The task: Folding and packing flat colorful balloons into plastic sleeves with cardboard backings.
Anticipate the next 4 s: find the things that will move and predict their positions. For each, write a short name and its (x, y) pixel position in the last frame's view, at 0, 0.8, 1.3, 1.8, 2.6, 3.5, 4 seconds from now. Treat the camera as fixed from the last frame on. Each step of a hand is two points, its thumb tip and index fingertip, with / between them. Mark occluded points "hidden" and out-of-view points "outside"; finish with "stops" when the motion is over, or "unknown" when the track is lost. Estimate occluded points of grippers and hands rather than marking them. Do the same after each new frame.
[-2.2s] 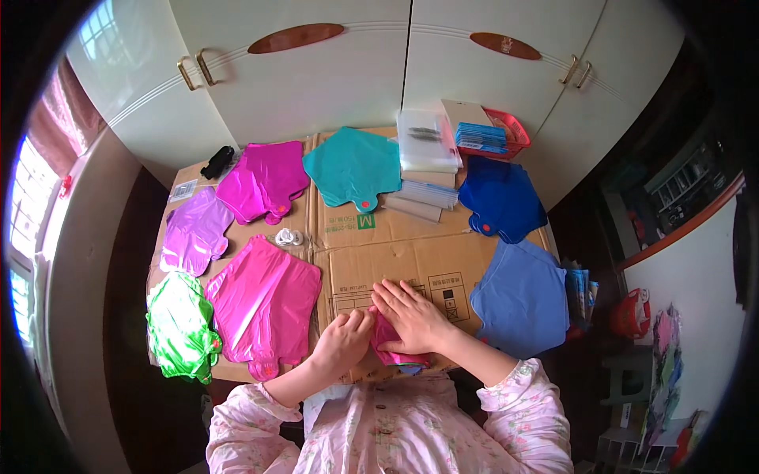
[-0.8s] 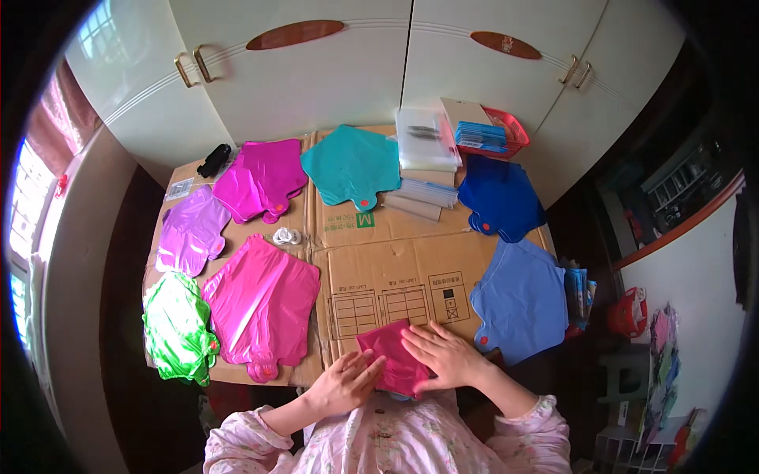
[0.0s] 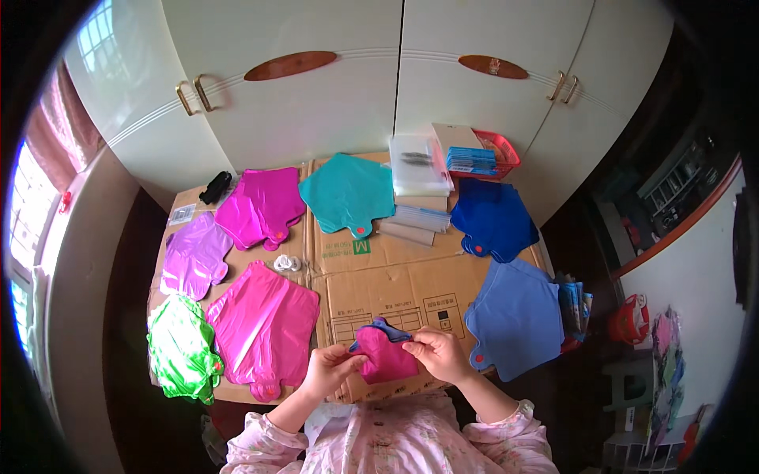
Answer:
left hand: (362, 357)/(364, 358) (365, 349)/(363, 352) (367, 334)/(366, 336) (360, 336)/(358, 332) (362, 360)/(363, 353) (351, 367)/(363, 337) (392, 381)/(382, 327)
right hand: (404, 347)/(403, 343) (405, 340)/(408, 335) (403, 323)/(405, 320) (402, 315)/(400, 314) (398, 335)/(392, 324) (391, 357)/(392, 327) (386, 367)/(387, 334)

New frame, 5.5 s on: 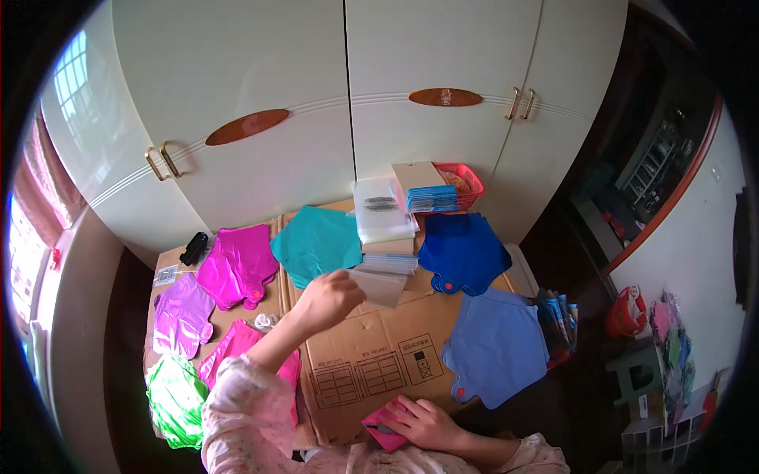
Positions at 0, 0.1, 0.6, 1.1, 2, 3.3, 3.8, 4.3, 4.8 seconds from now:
folded pink foil balloon bundle: (387, 427) (394, 422) (355, 361) (352, 372) (354, 368) stops
cardboard backing with blue flap: (377, 288) (371, 306) (356, 359) (357, 356) (352, 358) (353, 354) (355, 355) (356, 355) hidden
left hand: (354, 302)/(360, 298) (342, 330)/(351, 324) (334, 405)/(339, 395) (361, 419)/(344, 393) (376, 430)/(367, 390) (381, 424)/(372, 389) stops
right hand: (402, 426)/(388, 415) (405, 420)/(396, 413) (354, 359)/(353, 349) (352, 371)/(351, 352) (352, 365)/(336, 350) (364, 349)/(361, 327) (355, 356)/(358, 349) (353, 350)/(349, 352) (352, 361)/(346, 353)

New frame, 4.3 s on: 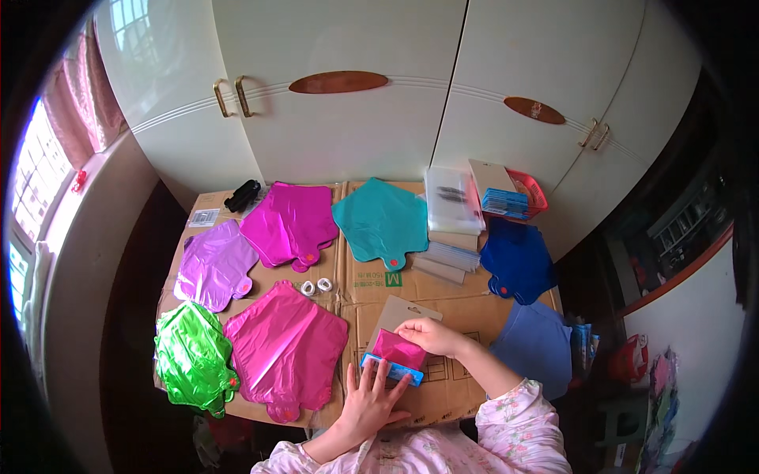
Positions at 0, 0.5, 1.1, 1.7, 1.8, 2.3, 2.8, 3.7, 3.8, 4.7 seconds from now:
cardboard backing with blue flap: (401, 340) hidden hidden (400, 339) (400, 339) (400, 339) (401, 337) (399, 336) (398, 335) (409, 355)
clear plastic sleeve: hidden hidden hidden hidden hidden hidden (449, 200) (459, 323) (459, 323) (443, 331)
right hand: (398, 335)/(392, 336) (396, 345)/(390, 336) (397, 349)/(390, 337) (396, 341)/(398, 329) (396, 340)/(396, 327) (393, 343)/(371, 328) (455, 226)/(450, 221) (443, 339)/(452, 326) (446, 338)/(454, 325) (435, 331)/(434, 325)

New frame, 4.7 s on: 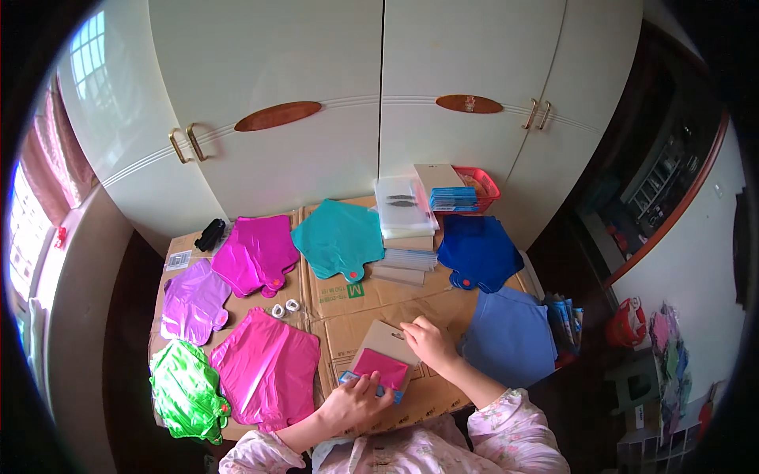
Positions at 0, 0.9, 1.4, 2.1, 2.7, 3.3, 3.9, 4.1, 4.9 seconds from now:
folded pink foil balloon bundle: (381, 369) (382, 351) (392, 342) (393, 335) (386, 338) (385, 332) (384, 326) (385, 326) (376, 364)
cardboard backing with blue flap: (383, 359) (387, 344) (394, 335) (392, 324) (387, 324) (385, 317) (383, 312) (384, 312) (383, 352)
clear plastic sleeve: (414, 332) (398, 322) (399, 313) (393, 310) (386, 319) (385, 317) (383, 312) (384, 312) (383, 352)
left hand: (375, 402)/(388, 389) (380, 380)/(393, 370) (386, 373)/(396, 359) (386, 374)/(397, 357) (356, 357)/(363, 357) (354, 357)/(358, 364) (356, 358)/(353, 362) (357, 360)/(352, 362) (356, 383)/(358, 375)
right hand: (406, 333)/(404, 328) (397, 339)/(391, 333) (431, 334)/(443, 316) (413, 358)/(405, 355) (413, 361)/(404, 362) (413, 355)/(401, 357) (406, 355)/(403, 352) (406, 355)/(404, 351) (433, 322)/(423, 314)

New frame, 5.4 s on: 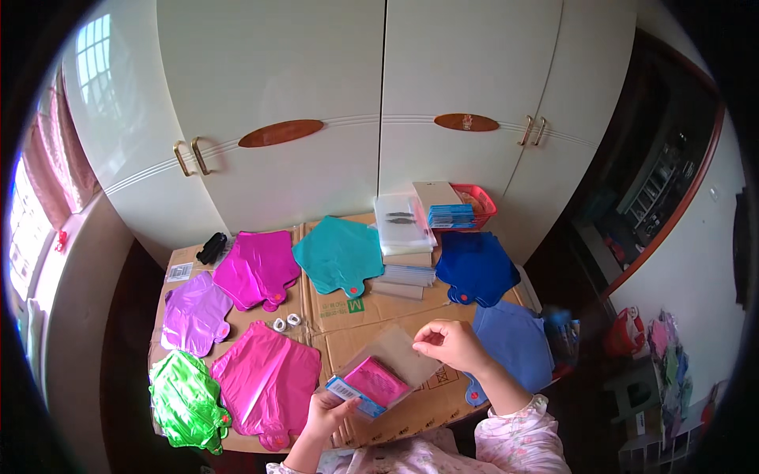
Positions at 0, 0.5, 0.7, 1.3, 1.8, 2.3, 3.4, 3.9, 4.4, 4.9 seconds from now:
folded pink foil balloon bundle: (376, 382) (378, 383) (376, 386) (374, 387) (374, 383) (373, 364) (376, 356) stops
cardboard backing with blue flap: (383, 371) (382, 371) (383, 375) (381, 376) (380, 372) (376, 354) (373, 348) stops
clear plastic sleeve: (383, 371) (382, 371) (383, 375) (381, 376) (380, 372) (376, 354) (373, 348) stops
thin translucent straw: hidden hidden hidden hidden hidden hidden (399, 269) (402, 395) (404, 392) (403, 360)
left hand: (358, 399)/(358, 399) (361, 403)/(362, 403) (356, 403)/(357, 402) (355, 404)/(355, 403) (358, 403)/(357, 398) (359, 398)/(364, 381) (372, 390)/(375, 384) stops
right hand: (416, 345)/(417, 339) (413, 338)/(414, 329) (419, 343)/(413, 344) (412, 350)/(409, 345) (410, 351)/(407, 338) (392, 334)/(387, 321) (418, 286)/(422, 284) (426, 410)/(421, 409) (416, 409)/(412, 405) (409, 388)/(409, 379)

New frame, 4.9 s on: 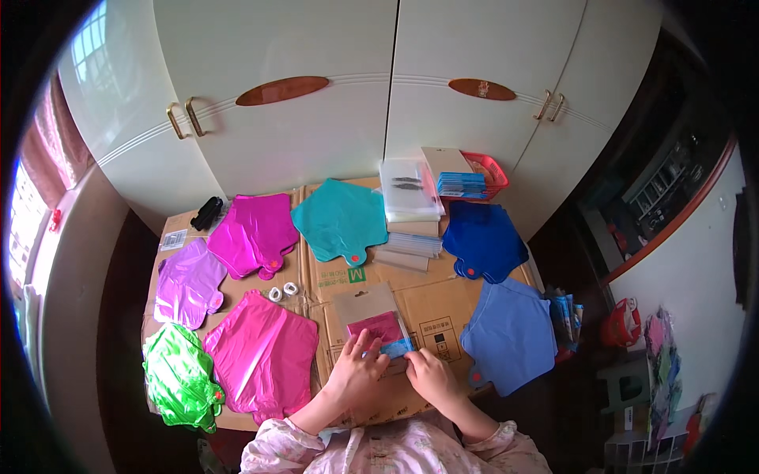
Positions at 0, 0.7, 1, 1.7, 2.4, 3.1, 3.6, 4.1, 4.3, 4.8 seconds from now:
folded pink foil balloon bundle: (375, 329) (376, 330) (376, 327) (374, 330) (373, 330) (372, 332) (372, 334) (371, 332) (368, 333) (401, 338)
cardboard backing with blue flap: (372, 322) (374, 323) (374, 320) (371, 323) (372, 323) (371, 326) (371, 327) (369, 326) (366, 324) (399, 323)
clear plastic sleeve: (372, 322) (374, 323) (374, 320) (371, 323) (372, 323) (371, 326) (371, 327) (369, 326) (366, 324) (399, 323)
thin translucent straw: (404, 335) (399, 315) hidden hidden hidden hidden hidden hidden hidden hidden
left hand: (376, 369)/(378, 356) (370, 370)/(377, 357) (367, 366)/(372, 354) (400, 370)/(399, 362) (403, 370)/(399, 365) (309, 372)/(309, 369) (348, 377)/(348, 366) (346, 356)/(333, 349) (353, 357)/(335, 348) (364, 357)/(370, 355)
right hand: (409, 365)/(410, 356) (414, 354)/(406, 347) (406, 355)/(400, 349) (419, 351)/(401, 349) (420, 354)/(401, 349) (404, 366)/(399, 353) (404, 362)/(403, 356) (396, 354)/(401, 327) (399, 351)/(406, 322) (436, 357)/(428, 362)

